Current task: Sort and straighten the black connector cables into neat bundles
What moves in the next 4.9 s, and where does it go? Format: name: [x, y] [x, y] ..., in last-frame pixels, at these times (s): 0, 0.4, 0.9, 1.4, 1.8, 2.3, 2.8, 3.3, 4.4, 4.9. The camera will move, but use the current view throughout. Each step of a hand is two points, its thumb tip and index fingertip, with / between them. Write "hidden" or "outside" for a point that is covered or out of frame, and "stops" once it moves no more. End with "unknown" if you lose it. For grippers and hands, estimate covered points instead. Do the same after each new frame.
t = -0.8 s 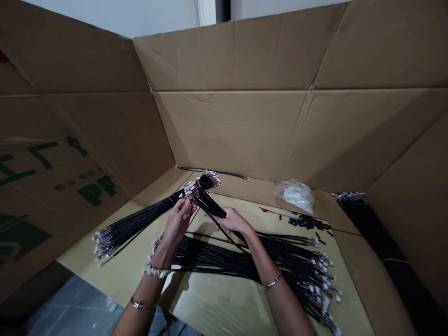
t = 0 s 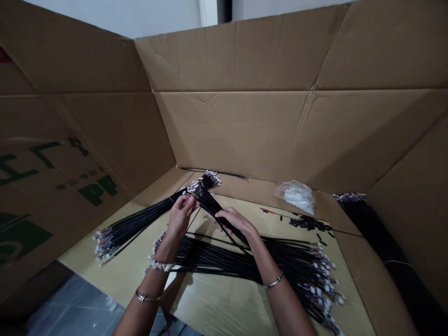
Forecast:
single black connector cable: hidden hidden hidden hidden hidden [225, 244] [225, 244] [226, 248] [233, 239] hidden
left hand: [196, 198]/[192, 200] [186, 203]/[184, 203] [195, 233]/[196, 234] [196, 217]/[198, 216] [191, 221]/[189, 218] [203, 207]/[200, 213] [198, 213]/[196, 218] [186, 226]/[182, 230] [208, 209]/[203, 210] [205, 201]/[208, 196]
right hand: [213, 217]/[215, 223] [215, 225]/[218, 224] [216, 224]/[215, 222] [214, 225]/[217, 225] [216, 223]/[220, 222] [215, 227]/[220, 225] [218, 227]/[222, 228] [216, 224]/[222, 224] [212, 229]/[213, 222] [217, 228]/[220, 226]

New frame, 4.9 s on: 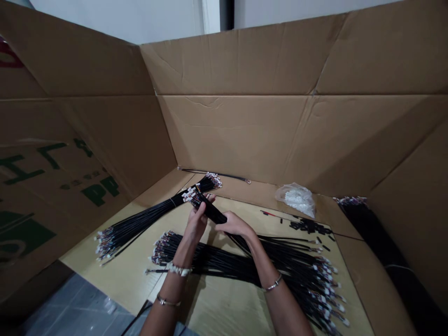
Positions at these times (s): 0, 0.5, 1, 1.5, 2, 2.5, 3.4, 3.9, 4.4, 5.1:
bundle of black connector cables: [218, 217] [217, 220] [220, 216] [221, 215] [220, 215] [220, 216] [220, 217] [225, 212] [225, 211] [224, 214]
single black connector cable: hidden hidden hidden [219, 248] [224, 248] [229, 241] hidden hidden hidden hidden
left hand: [206, 203]/[208, 198] [205, 186]/[202, 194] [178, 236]/[180, 233] [174, 220]/[170, 219] [194, 207]/[195, 209] [199, 202]/[196, 203] [207, 207]/[205, 207] [201, 211]/[196, 220] [206, 207]/[203, 212] [206, 203]/[201, 207]
right hand: [217, 230]/[220, 228] [211, 235]/[220, 231] [212, 229]/[222, 227] [213, 228]/[222, 226] [211, 228]/[221, 227] [214, 232]/[221, 226] [215, 229]/[219, 226] [218, 222]/[225, 220] [217, 221]/[223, 220] [220, 229]/[223, 224]

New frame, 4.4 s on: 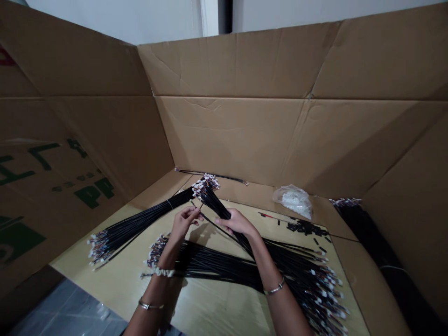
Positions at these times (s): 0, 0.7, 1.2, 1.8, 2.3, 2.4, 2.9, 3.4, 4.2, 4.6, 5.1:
bundle of black connector cables: [223, 213] [222, 217] [219, 219] [212, 224] [218, 220] [217, 220] [217, 220] [218, 220] [216, 218] stops
single black connector cable: hidden hidden hidden hidden hidden hidden [219, 248] [223, 250] [233, 250] stops
left hand: [204, 209]/[200, 214] [204, 205]/[198, 209] [190, 208]/[209, 199] [199, 191]/[197, 200] [183, 241]/[183, 239] [180, 241]/[181, 240] [182, 228]/[180, 226] [190, 209]/[186, 211] [195, 201]/[191, 203] [174, 207]/[203, 192] [204, 195]/[207, 203]
right hand: [214, 223]/[221, 222] [218, 231]/[221, 226] [219, 234]/[219, 230] [208, 242]/[218, 240] [217, 235]/[223, 233] [216, 236]/[222, 233] [216, 236]/[222, 234] [208, 235]/[220, 230] [210, 234]/[214, 231] stops

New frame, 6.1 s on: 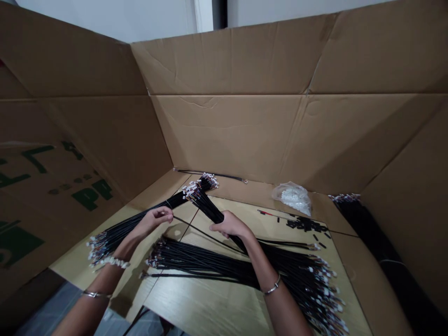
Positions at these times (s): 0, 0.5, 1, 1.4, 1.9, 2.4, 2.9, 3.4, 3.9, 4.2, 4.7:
single black connector cable: [221, 243] [228, 245] [229, 244] [232, 242] hidden hidden hidden hidden hidden hidden hidden
single black connector cable: hidden hidden hidden hidden hidden hidden [217, 245] [218, 245] [226, 242] [230, 243] hidden
left hand: [176, 219]/[173, 218] [194, 213]/[192, 210] [202, 210]/[201, 213] [212, 215]/[209, 210] [210, 205]/[214, 205] [178, 241]/[179, 243] [175, 231]/[174, 232] [170, 216]/[165, 215] [188, 207]/[183, 207] [188, 199]/[183, 202] [177, 207]/[178, 207]
right hand: [211, 230]/[218, 226] [211, 228]/[217, 225] [206, 232]/[207, 223] [214, 233]/[215, 229] [213, 236]/[216, 231] [214, 235]/[217, 232] [215, 235]/[219, 230] [215, 235]/[218, 230] [206, 235]/[217, 230] [209, 239]/[215, 229] [216, 236]/[217, 231]

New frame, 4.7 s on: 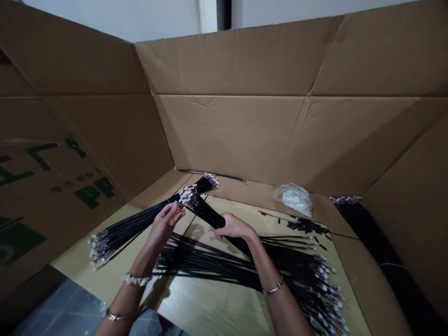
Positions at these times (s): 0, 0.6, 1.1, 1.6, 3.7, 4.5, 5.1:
single black connector cable: hidden hidden hidden hidden [219, 247] [228, 245] [230, 247]
left hand: [179, 207]/[179, 206] [171, 232]/[170, 229] [173, 225]/[172, 225] [187, 216]/[186, 212] [173, 223]/[169, 219] [202, 220]/[200, 217] [212, 218]/[208, 214]
right hand: [217, 236]/[218, 231] [216, 235]/[217, 230] [215, 235]/[217, 229] [217, 232]/[219, 227] [214, 234]/[218, 229] [214, 231]/[217, 226] [211, 230]/[212, 223]

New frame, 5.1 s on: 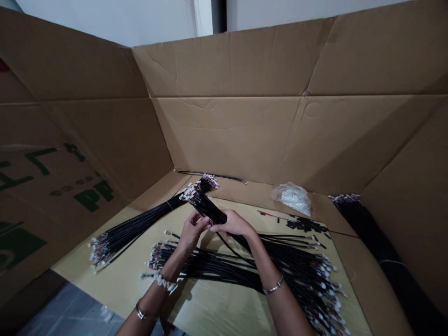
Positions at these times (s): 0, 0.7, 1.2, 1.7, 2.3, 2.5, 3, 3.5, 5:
single black connector cable: hidden hidden hidden hidden [222, 257] [229, 250] [231, 249] hidden hidden
left hand: [211, 218]/[207, 214] [208, 219]/[211, 208] [211, 221]/[210, 213] [169, 229]/[164, 228] [189, 225]/[187, 220] [189, 215]/[184, 213] [188, 208]/[181, 210] [169, 241]/[166, 239] [193, 208]/[187, 207]
right hand: [210, 230]/[211, 224] [215, 233]/[216, 229] [212, 236]/[213, 230] [212, 235]/[214, 230] [211, 235]/[214, 229] [205, 234]/[212, 230] [210, 240]/[214, 231] [214, 237]/[215, 231] [209, 237]/[214, 229]

